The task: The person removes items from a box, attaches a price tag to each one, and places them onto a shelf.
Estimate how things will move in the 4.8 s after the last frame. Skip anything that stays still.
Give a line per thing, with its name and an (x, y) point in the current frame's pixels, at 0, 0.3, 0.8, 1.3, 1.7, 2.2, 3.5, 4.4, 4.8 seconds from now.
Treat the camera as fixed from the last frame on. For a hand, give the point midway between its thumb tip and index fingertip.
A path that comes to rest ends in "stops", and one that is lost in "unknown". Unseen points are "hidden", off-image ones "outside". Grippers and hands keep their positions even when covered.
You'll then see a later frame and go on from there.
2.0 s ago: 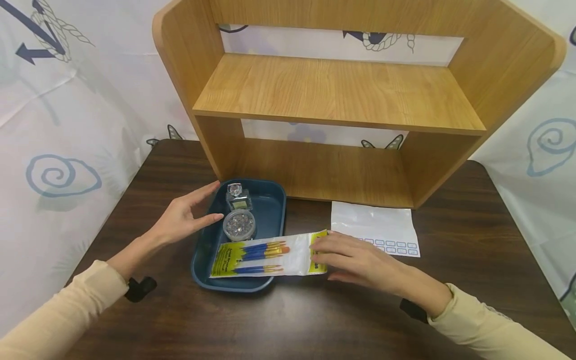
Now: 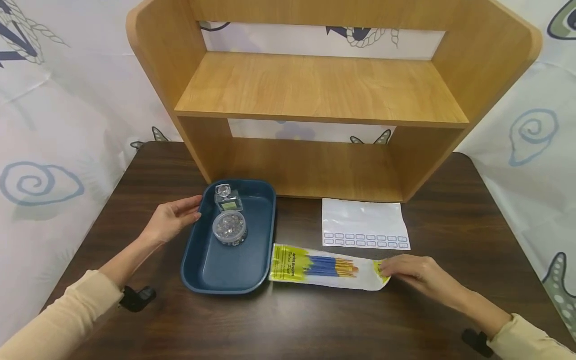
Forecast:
yellow and clear pack of paintbrushes: (330, 269) (337, 280) stops
left hand: (194, 206) (195, 206) (195, 206) (195, 206) (195, 206) (195, 206) (287, 200) (316, 211) (317, 210)
right hand: (378, 275) (387, 279) (387, 276) (401, 219) (394, 214) stops

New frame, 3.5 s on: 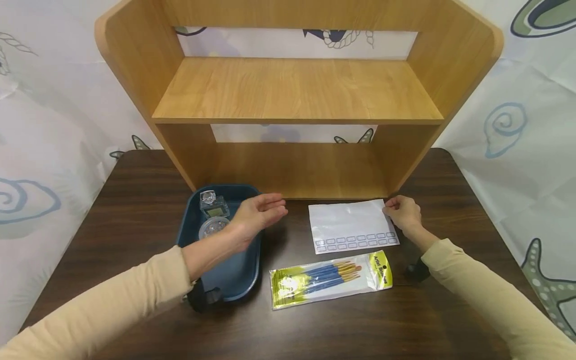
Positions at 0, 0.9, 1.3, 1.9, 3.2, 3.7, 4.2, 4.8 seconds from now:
white sheet of price labels: (352, 226) (352, 225) (352, 225) (350, 218) (351, 212) (351, 213) (349, 217) (351, 223)
small blue-bordered price sticker: (320, 243) (319, 241) (319, 242) (315, 236) (315, 221) stops
left hand: (273, 203) (303, 212) (305, 211) (301, 202) (308, 222) (307, 222) (305, 223) (301, 226)

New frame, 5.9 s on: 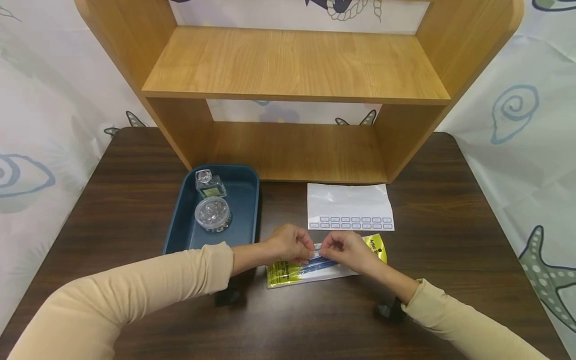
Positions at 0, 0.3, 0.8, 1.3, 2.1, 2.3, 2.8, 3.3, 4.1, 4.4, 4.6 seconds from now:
yellow and clear pack of paintbrushes: (326, 262) (326, 262) (326, 262) (326, 262) (326, 262) (326, 262) (326, 262) (327, 262) (328, 261) (327, 249) (328, 232)
small blue-bordered price sticker: (318, 247) (316, 251) (313, 255) (312, 257) (312, 260) (312, 260) (312, 260) (313, 261) (313, 261) (310, 248) (309, 232)
left hand: (304, 254) (303, 258) (300, 259) (300, 258) (299, 254) (299, 254) (301, 257) (301, 256) (302, 258) (301, 246) (299, 230)
right hand: (314, 252) (314, 257) (311, 258) (310, 258) (334, 223) (372, 178) (432, 129) (424, 127) stops

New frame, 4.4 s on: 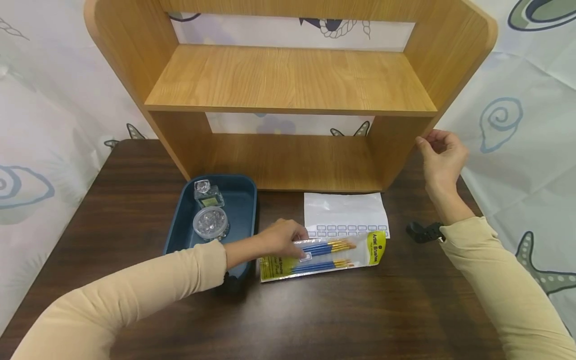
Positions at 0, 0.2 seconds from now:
yellow and clear pack of paintbrushes: (323, 256) (324, 238)
small blue-bordered price sticker: (307, 255) (306, 239)
left hand: (298, 253) (296, 237)

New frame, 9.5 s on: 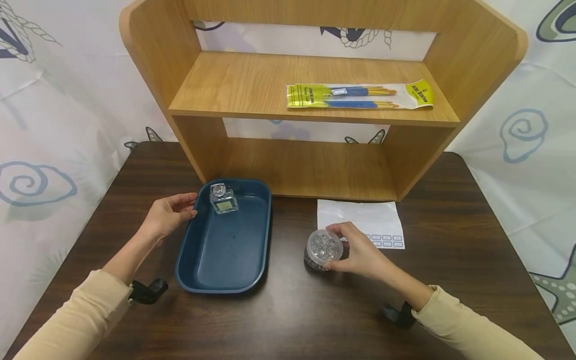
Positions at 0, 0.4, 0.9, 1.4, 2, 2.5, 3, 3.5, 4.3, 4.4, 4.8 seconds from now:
round clear jar of metal pins: (324, 250) (332, 259) (334, 264) stops
left hand: (190, 204) (189, 204) (189, 204) (190, 204) (190, 204) (190, 205) (190, 204) (187, 199) (303, 198) (307, 202) (310, 208)
right hand: (318, 248) (327, 258) (329, 262) (331, 263) (332, 265) (387, 213) stops

